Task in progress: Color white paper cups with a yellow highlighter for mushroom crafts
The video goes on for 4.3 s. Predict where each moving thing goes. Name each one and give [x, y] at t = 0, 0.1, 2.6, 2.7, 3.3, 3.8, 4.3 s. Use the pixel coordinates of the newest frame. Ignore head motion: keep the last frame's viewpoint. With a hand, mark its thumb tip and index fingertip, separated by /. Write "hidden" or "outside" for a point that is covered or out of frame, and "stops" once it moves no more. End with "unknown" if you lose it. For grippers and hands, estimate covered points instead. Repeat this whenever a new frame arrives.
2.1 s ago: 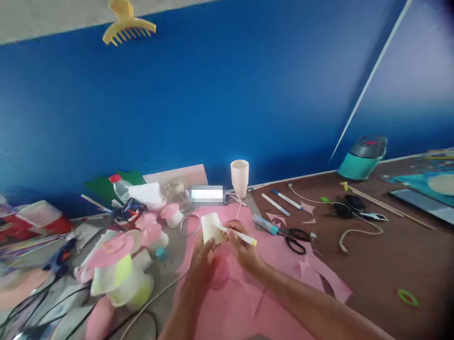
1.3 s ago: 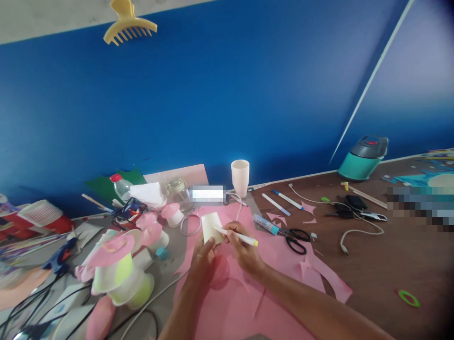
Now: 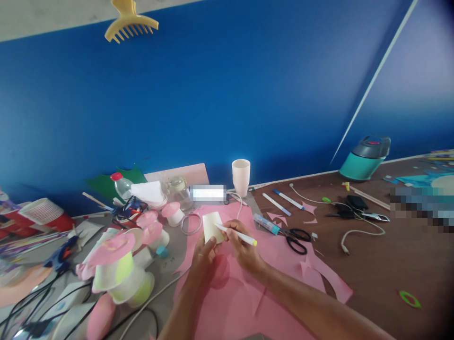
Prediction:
yellow highlighter with white barrel: [238, 234] [238, 234] [239, 234] [240, 232] [242, 227] [240, 232] [244, 227]
right hand: [229, 228]/[224, 230] [229, 228]/[224, 230] [230, 228]/[226, 232] [231, 226]/[228, 230] [237, 221]/[229, 219] [234, 227]/[225, 222] [239, 221]/[232, 215]

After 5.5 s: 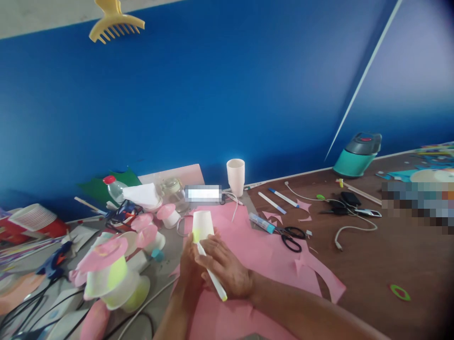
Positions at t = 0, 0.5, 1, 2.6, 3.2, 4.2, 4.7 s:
yellow highlighter with white barrel: [212, 274] [209, 276] [221, 268] [231, 246] stops
right hand: [205, 276]/[193, 261] [203, 273]/[192, 263] [210, 263]/[202, 247] [220, 242]/[214, 238] stops

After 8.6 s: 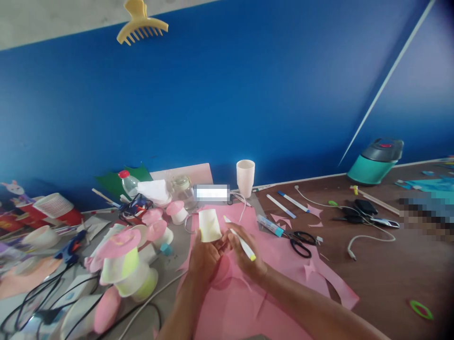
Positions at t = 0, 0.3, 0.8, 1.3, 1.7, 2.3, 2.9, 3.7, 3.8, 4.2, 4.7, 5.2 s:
small white paper cup with yellow coloring: [209, 226] [210, 227] [216, 229] [226, 219] [226, 219] [225, 219] [223, 221] [220, 228] [219, 231] [218, 236] [214, 230] [214, 231]
yellow highlighter with white barrel: [241, 240] [244, 231] [236, 235] [243, 223] [240, 220] [237, 220] [236, 222] [233, 234] [232, 237] [239, 226] [236, 222] [243, 219]
left hand: [203, 227]/[218, 227] [202, 227]/[218, 229] [210, 229]/[224, 225] [208, 231]/[216, 228] [212, 234]/[212, 233] [217, 253]/[224, 240] [220, 246]/[221, 239] [224, 244]/[212, 225] [226, 246]/[212, 223] [224, 243]/[214, 225] [216, 240]/[207, 221] [217, 239]/[206, 222]
right hand: [231, 236]/[225, 226] [234, 225]/[230, 218] [220, 238]/[222, 220] [229, 229]/[234, 212] [229, 229]/[233, 212] [229, 230]/[230, 211] [227, 232]/[230, 213] [227, 238]/[228, 218] [228, 240]/[227, 221] [236, 224]/[237, 210] [238, 222]/[232, 206] [244, 217]/[239, 203]

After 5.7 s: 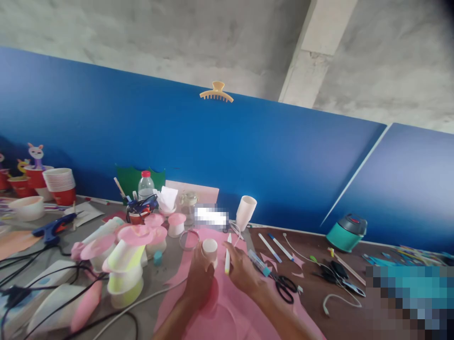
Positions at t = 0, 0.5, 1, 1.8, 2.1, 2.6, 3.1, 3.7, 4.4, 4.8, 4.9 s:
yellow highlighter with white barrel: [228, 255] [231, 271] stops
blue and clear glue tube: [260, 263] [260, 263] [254, 255] [231, 273] [234, 269] [233, 273] stops
left hand: [209, 262]/[205, 243] [204, 264]/[204, 241] [207, 255]/[199, 238] [220, 273]/[221, 256] [222, 274]/[223, 262] [224, 277]/[224, 265] stops
right hand: [231, 261]/[221, 245] [239, 274]/[228, 260] [256, 258]/[254, 255] [231, 281]/[226, 271] [241, 274]/[233, 262] [242, 258]/[238, 283] [241, 259]/[238, 283] [243, 267]/[235, 269] [240, 261]/[237, 282] [239, 262]/[237, 283] [240, 259]/[236, 283]

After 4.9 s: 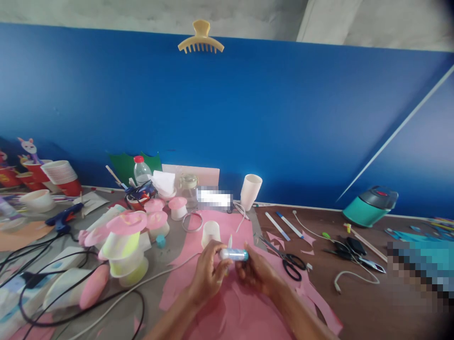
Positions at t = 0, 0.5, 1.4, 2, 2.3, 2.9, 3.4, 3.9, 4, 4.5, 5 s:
blue and clear glue tube: [234, 255] [231, 251] [231, 252] [233, 256] [254, 241] [253, 239] [253, 239] [251, 242] [249, 242] [246, 243] [245, 241]
pink paper circle: hidden hidden hidden hidden [214, 307] [226, 293] [232, 267] [228, 250] [227, 250] [224, 257] [224, 256]
left hand: [228, 257]/[226, 250] [226, 255]/[225, 250] [228, 256]/[225, 250] [233, 263]/[228, 251] [235, 283]/[241, 269] [227, 301]/[242, 307] [229, 252]/[231, 257] [218, 240]/[216, 235] [219, 241]/[217, 235] [227, 247]/[225, 238] [223, 242]/[227, 243]
right hand: [243, 240]/[238, 263] [244, 244]/[236, 250] [246, 247]/[237, 248] [244, 257]/[237, 254] [262, 240]/[252, 247] [261, 239]/[256, 247] [261, 240]/[256, 249] [260, 245]/[253, 246] [258, 244]/[251, 243] [255, 244]/[246, 243] [245, 243]/[248, 237]

